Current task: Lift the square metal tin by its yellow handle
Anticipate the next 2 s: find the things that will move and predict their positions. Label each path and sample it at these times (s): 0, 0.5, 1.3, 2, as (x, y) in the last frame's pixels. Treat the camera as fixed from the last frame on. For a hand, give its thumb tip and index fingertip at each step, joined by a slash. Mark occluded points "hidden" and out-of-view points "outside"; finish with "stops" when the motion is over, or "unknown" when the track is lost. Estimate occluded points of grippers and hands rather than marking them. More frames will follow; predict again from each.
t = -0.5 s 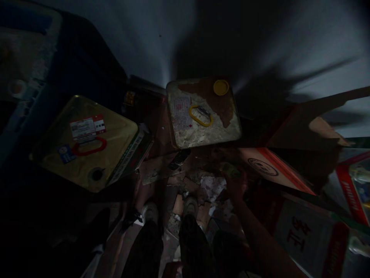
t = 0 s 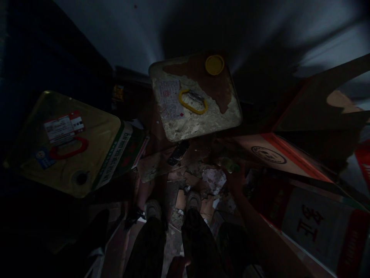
small greenish plastic bottle: (227, 164) (229, 165) (206, 175) (206, 177)
left hand: (193, 186)/(193, 188) (192, 185)/(191, 186) (186, 235)/(185, 232) (185, 235)/(183, 232)
right hand: (226, 165)/(236, 161) (225, 169)/(237, 163) (204, 180)/(213, 170) (203, 182)/(211, 173)

